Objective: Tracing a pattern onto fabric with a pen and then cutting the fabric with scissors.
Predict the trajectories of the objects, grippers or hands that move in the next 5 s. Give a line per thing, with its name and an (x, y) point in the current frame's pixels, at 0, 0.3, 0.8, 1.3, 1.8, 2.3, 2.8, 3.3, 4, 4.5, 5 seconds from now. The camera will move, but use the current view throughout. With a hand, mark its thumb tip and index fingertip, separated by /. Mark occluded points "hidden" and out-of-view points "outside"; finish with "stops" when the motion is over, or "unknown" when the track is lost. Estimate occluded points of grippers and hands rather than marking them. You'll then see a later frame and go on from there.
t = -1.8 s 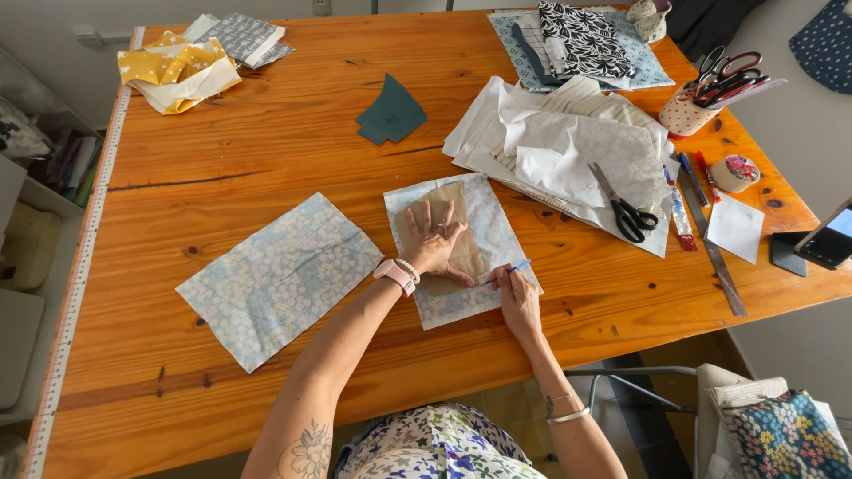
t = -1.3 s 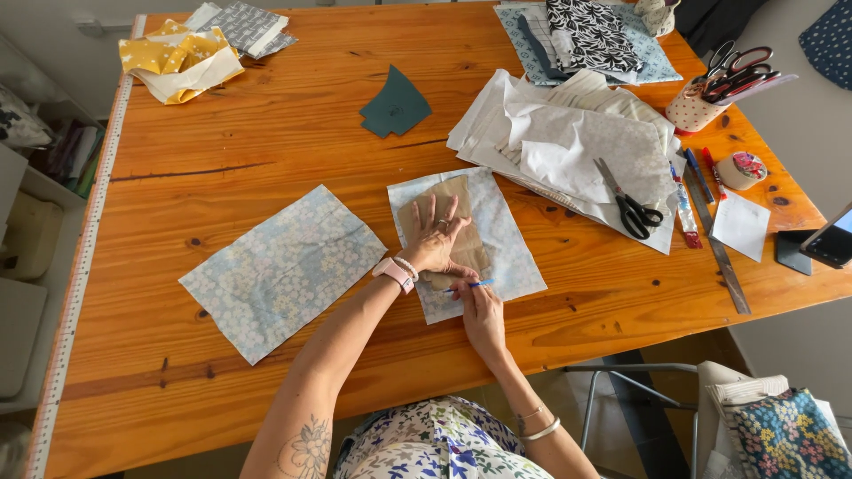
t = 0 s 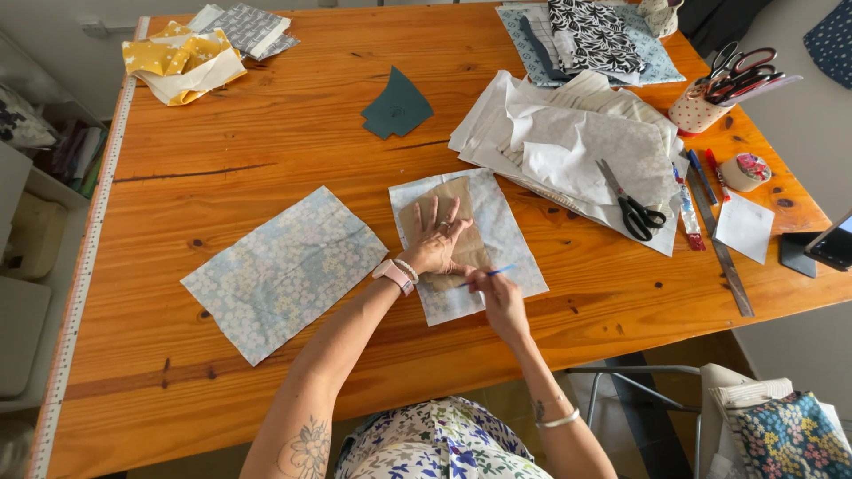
blue pen: (487, 275) (466, 270) (463, 270) (451, 259) (440, 257) (438, 253) (448, 215) (431, 205) (432, 204) (436, 211) (448, 241)
left hand: (475, 279)/(468, 222) (467, 272)/(469, 222) (462, 270)/(468, 226) (430, 264)/(461, 221) (430, 261)/(460, 220) (429, 257)/(461, 221) (431, 226)/(455, 212) (426, 202)/(452, 203) (420, 209)/(447, 202) stops
right hand: (480, 274)/(468, 283) (449, 271)/(443, 279) (451, 274)/(443, 286) (439, 260)/(435, 273) (427, 262)/(424, 275) (427, 259)/(424, 270) (438, 215)/(428, 231) (418, 204)/(412, 204) (417, 202)/(413, 212) (425, 212)/(418, 224) (436, 241)/(429, 253)

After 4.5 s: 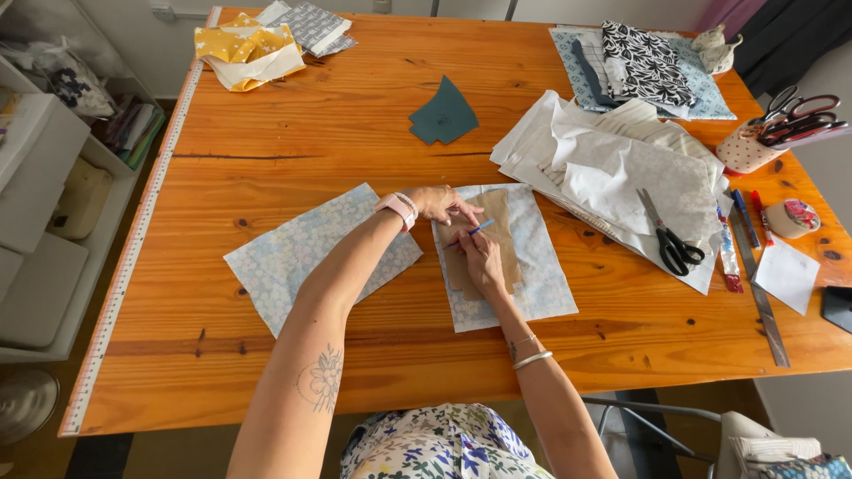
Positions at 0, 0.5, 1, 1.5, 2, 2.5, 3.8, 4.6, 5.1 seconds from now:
blue pen: (471, 232) (480, 264) (488, 274) (557, 272) (518, 279) (485, 284) (470, 268) (562, 259) (562, 259)
brown paper pattern: (483, 243) (484, 246) (486, 249) (487, 254) (605, 295) (603, 302) stops
pale floral fabric with a centre crease: (506, 257) (506, 257) (506, 257) (506, 257) (506, 257) (471, 275) (456, 260) (469, 255) (470, 256)
pale floral fabric rectangle: (317, 255) (317, 255) (317, 255) (317, 255) (317, 255) (319, 274) (319, 270) (323, 261) (323, 261)
left hand: (449, 229)/(479, 228) (450, 230)/(482, 229) (452, 231)/(482, 233) (491, 245)/(480, 220) (446, 277)/(437, 232) (366, 220)/(340, 203) (333, 236)/(303, 222) (484, 309)/(470, 264) (442, 310)/(431, 286)
right hand: (461, 231)/(452, 241) (469, 262)/(459, 273) (475, 271)/(463, 283) (539, 265)/(542, 259) (631, 290)/(652, 289) (464, 309)/(470, 289) (450, 295)/(456, 271) (672, 260)/(670, 254) (675, 258)/(682, 251)

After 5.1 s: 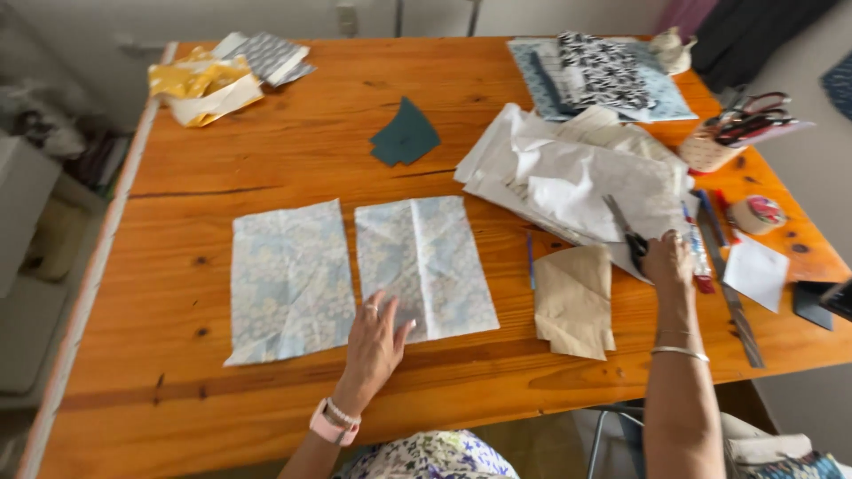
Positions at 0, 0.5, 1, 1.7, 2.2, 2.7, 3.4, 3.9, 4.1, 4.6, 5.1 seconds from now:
pale floral fabric with a centre crease: (423, 267) (420, 270) (428, 262) (413, 270) (412, 252) (409, 258) (409, 260) (412, 267) (413, 268) (416, 272) (415, 281)
black-handled scissors: (631, 239) (583, 278) (441, 379) (413, 369) (454, 348) (455, 331) (450, 338) (450, 335) (449, 333) (452, 332) (448, 325)
left hand: (411, 323)/(398, 299) (387, 290)/(376, 296) (395, 281)/(388, 305) (376, 302)/(377, 315) (437, 308)/(432, 267) (423, 306)/(432, 274) (425, 307)/(432, 275) (434, 312)/(435, 281) (430, 314)/(437, 283) (432, 318)/(441, 288) (438, 335)/(443, 295)
right hand: (645, 252)/(653, 244) (586, 277)/(577, 272) (471, 384)/(441, 410) (434, 376)/(404, 390) (469, 357)/(441, 369) (466, 338)/(445, 353) (459, 347)/(445, 365) (457, 344)/(447, 361) (457, 338)/(444, 368) (456, 337)/(448, 361) (451, 328)/(443, 355)

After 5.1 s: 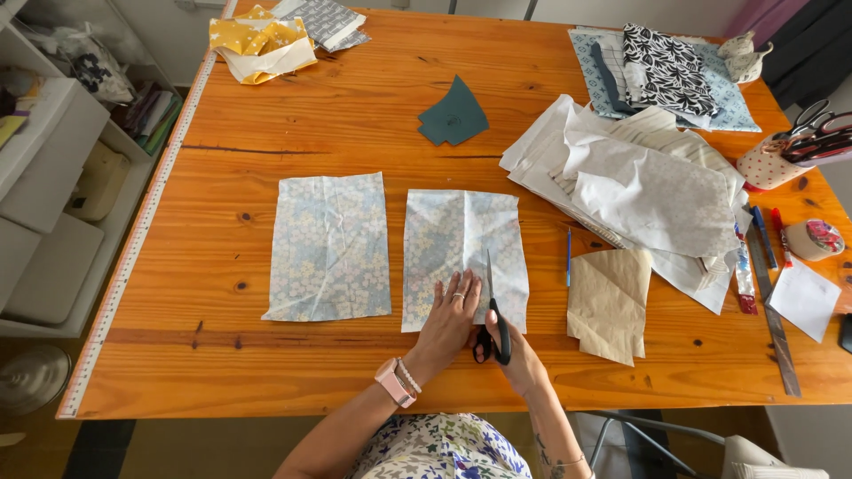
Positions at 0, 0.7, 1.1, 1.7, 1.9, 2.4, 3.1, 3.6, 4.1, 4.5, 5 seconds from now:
pale floral fabric with a centre crease: (463, 259) (460, 266) (462, 273) (455, 278) (453, 279) (445, 278) stops
black-handled scissors: (493, 307) (489, 301) (488, 290) (482, 280) (482, 285) (478, 300) (478, 290) (477, 279) (477, 284) (476, 279) (479, 270)
left hand: (468, 318)/(479, 279) (458, 324)/(478, 286) (455, 333)/(480, 295) (451, 329)/(475, 298) (463, 334)/(475, 302) (437, 224)/(432, 214) (444, 217)/(443, 218) (456, 223)/(454, 224) (456, 211)/(452, 229) (453, 205)/(450, 229) (460, 217)/(451, 234)
right hand: (488, 312)/(475, 338) (479, 295)/(468, 313) (468, 339)/(474, 306) (479, 284)/(467, 291) (476, 293)/(463, 295) (471, 330)/(475, 305) (470, 323)/(472, 300) (470, 312)/(463, 294) (460, 321)/(458, 306) (464, 317)/(457, 304) (470, 299)/(461, 284)

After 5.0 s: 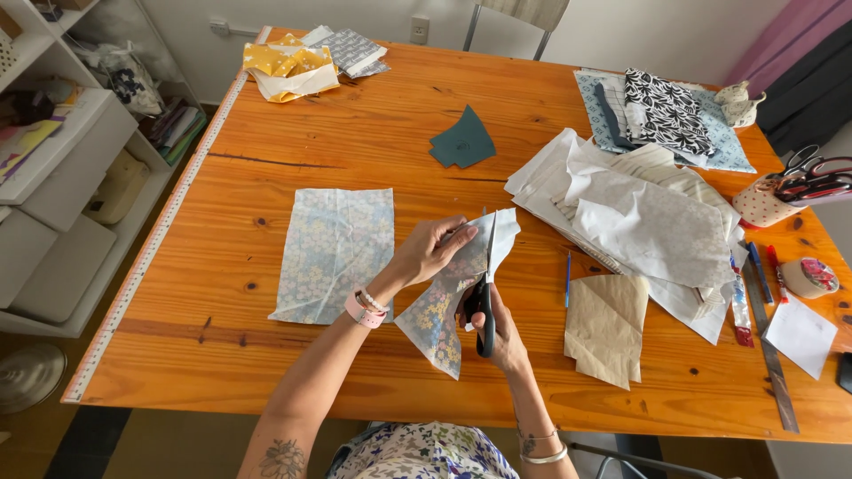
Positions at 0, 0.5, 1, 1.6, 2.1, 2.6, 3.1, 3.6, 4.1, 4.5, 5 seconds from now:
pale floral fabric with a centre crease: (450, 290) (449, 293) (452, 293) (455, 302) (464, 297) (409, 255) (386, 270) (407, 260) (415, 252) stops
black-handled scissors: (486, 285) (486, 277) (490, 274) (508, 269) (565, 237) (511, 274) (537, 259) (501, 259) (507, 324) (487, 313) (491, 315)
floral fabric offcut: hidden hidden hidden (486, 317) (481, 302) (475, 285) (565, 263) stops
left hand: (470, 233)/(461, 249) (477, 239)/(472, 255) (482, 233)/(480, 246) (498, 246)/(495, 255) (475, 283)/(470, 256) (440, 205)/(434, 205) (445, 318)/(444, 266) (443, 289)/(455, 320) (478, 260)/(475, 272) (478, 260)/(464, 287) (459, 249)/(456, 275)
right hand: (476, 312)/(467, 298) (472, 306)/(464, 294) (470, 305)/(471, 296) (493, 298)/(489, 287) (512, 250)/(540, 242) (473, 295)/(489, 285) (509, 274)/(542, 266) (468, 281)/(488, 274) (507, 342)/(482, 341) (481, 334)/(467, 325) (488, 336)/(474, 333)

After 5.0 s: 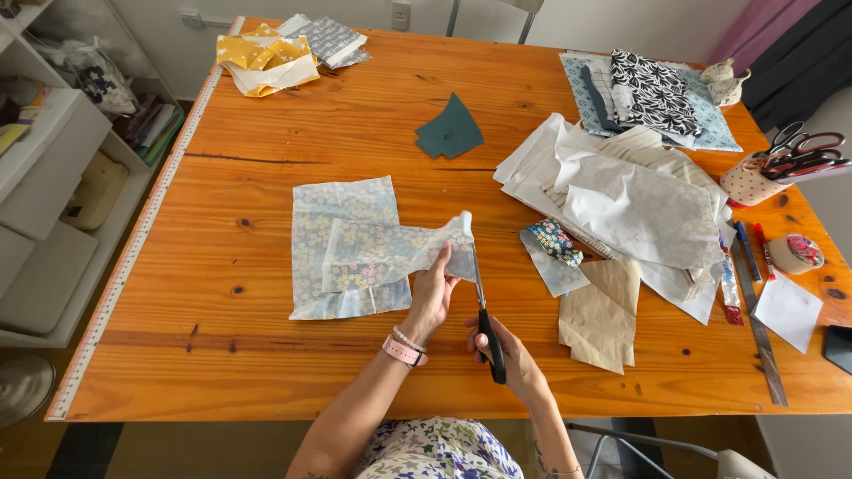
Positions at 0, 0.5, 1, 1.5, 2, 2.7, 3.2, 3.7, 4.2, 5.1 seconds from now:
pale floral fabric with a centre crease: (399, 253) (404, 248) (409, 249) (418, 255) (422, 252) (433, 255) (441, 259) (446, 261) (459, 268) (453, 268)
black-handled scissors: (483, 311) (483, 319) (481, 308) (486, 305) (482, 312) (486, 303) (491, 300) (493, 296) (505, 289) (512, 297)
left hand: (448, 245)/(446, 271) (439, 246)/(453, 250) (441, 249)/(452, 249) (451, 260)/(465, 261) (444, 257)/(451, 249) (456, 267)/(471, 279) (460, 281)/(470, 287) (458, 296)/(457, 278) (462, 301)/(455, 273) (412, 309)/(410, 282)
right hand: (481, 333)/(467, 330) (478, 341)/(465, 342) (475, 330)/(464, 334) (480, 326)/(467, 331) (474, 331)/(463, 333) (478, 321)/(470, 335) (482, 318)/(471, 330) (481, 310)/(475, 327) (490, 301)/(476, 321) (503, 314)/(486, 315)

